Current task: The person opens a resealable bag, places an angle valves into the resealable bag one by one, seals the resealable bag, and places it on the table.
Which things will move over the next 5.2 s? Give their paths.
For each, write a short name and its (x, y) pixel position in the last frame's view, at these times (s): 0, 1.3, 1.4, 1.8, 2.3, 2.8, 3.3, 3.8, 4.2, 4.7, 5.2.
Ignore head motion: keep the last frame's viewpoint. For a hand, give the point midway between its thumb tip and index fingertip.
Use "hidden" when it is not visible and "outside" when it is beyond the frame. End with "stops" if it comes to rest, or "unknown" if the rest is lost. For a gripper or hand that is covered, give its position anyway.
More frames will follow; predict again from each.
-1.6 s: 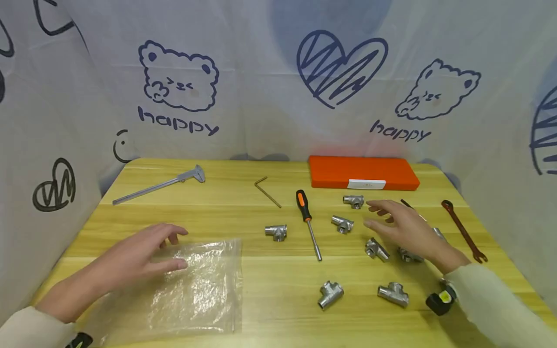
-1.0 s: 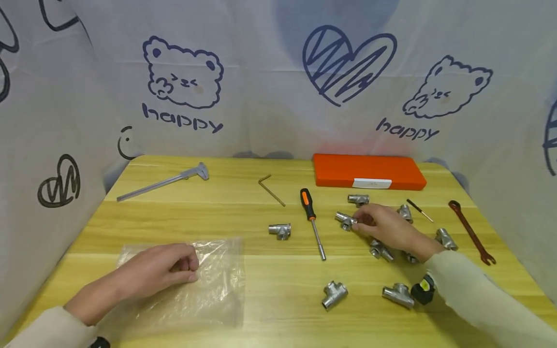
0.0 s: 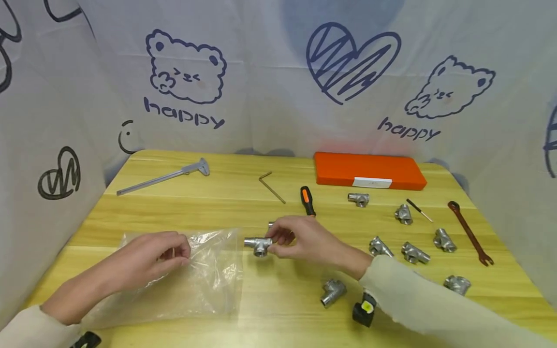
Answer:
silver angle valve: (259, 246) (180, 264) stops
silver angle valve: (272, 226) (272, 226) (272, 226) (281, 227) (257, 242) (216, 267) (199, 267) stops
silver angle valve: (380, 247) (380, 247) (380, 247) (380, 247) (380, 247) (380, 247) (380, 247) (380, 247) (380, 247) (372, 241) (366, 239)
right hand: (268, 242) (279, 222) (286, 220) (285, 224) (266, 239) (230, 261) (228, 246) (337, 224) (371, 235) (368, 239) (366, 238)

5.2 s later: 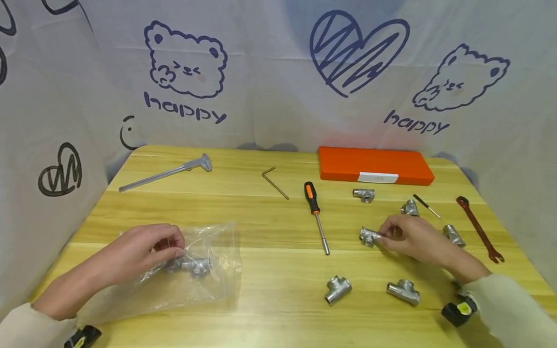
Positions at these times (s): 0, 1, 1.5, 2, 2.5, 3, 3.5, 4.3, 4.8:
silver angle valve: (371, 237) (239, 258) (204, 268) stops
silver angle valve: (338, 289) (338, 289) (338, 289) (338, 289) (338, 289) (336, 287) (287, 258) (203, 250) (196, 247)
right hand: (371, 235) (248, 247) (221, 249) (291, 244) (340, 272) (335, 278) (291, 255) (217, 245) (241, 241)

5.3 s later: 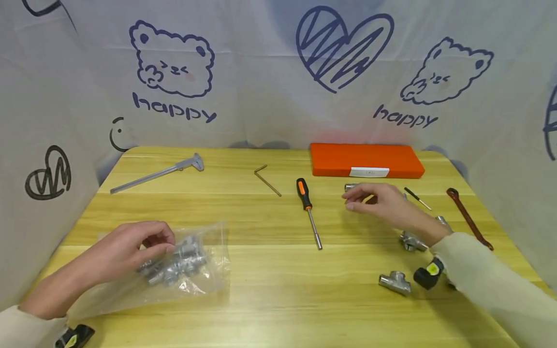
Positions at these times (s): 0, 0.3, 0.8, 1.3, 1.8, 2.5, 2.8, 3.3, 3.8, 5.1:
silver angle valve: (350, 189) (350, 189) (354, 190) (351, 191) (329, 196) (238, 243) (213, 253) (191, 252) stops
right hand: (338, 201) (357, 186) (355, 191) (350, 193) (331, 198) (247, 241) (223, 250) (208, 248) (290, 219) (384, 208)

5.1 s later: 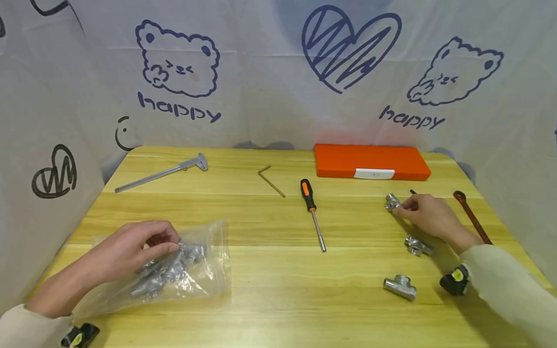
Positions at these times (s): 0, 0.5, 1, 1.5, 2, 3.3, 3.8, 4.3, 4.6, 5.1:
silver angle valve: (393, 203) (340, 195) (247, 232) (204, 256) (197, 262) (197, 262) (197, 262) (197, 262) hidden hidden
silver angle valve: (400, 286) (400, 286) (400, 286) (400, 286) hidden (397, 283) (336, 249) (232, 254) (204, 252) (198, 245)
right hand: (389, 210) (341, 201) (255, 233) (215, 253) (250, 244) (395, 268) (338, 242) (239, 247) (216, 244) (242, 234)

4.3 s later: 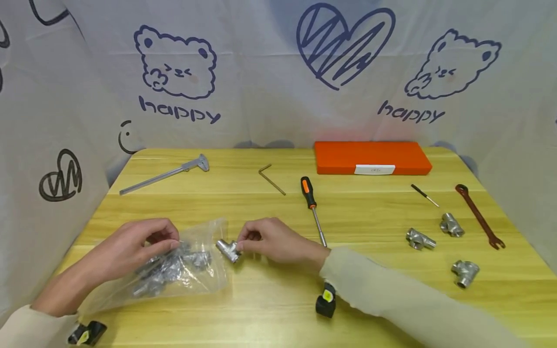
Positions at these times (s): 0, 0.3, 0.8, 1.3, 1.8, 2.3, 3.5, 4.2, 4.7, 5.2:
silver angle valve: (230, 250) (203, 249) (196, 241) stops
silver angle valve: (420, 240) (420, 240) (420, 240) (420, 240) (420, 239) (409, 231) (204, 252) (194, 260) stops
right hand: (239, 245) (217, 242) (242, 232) (368, 215) (418, 235) (407, 230) (220, 247) (256, 236) (397, 210) (449, 222)

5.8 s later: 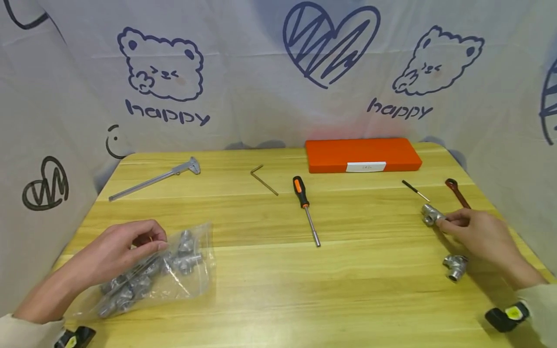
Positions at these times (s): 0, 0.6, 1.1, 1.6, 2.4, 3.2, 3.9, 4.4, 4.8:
silver angle valve: (433, 216) (332, 207) (233, 248) (172, 276) (168, 294) stops
silver angle valve: (455, 266) (455, 266) (455, 266) (455, 266) (455, 266) (457, 265) (426, 243) (328, 223) (247, 234)
right hand: (431, 218) (336, 210) (242, 244) (188, 269) (355, 221) (455, 258) (425, 240) (334, 220) (259, 231)

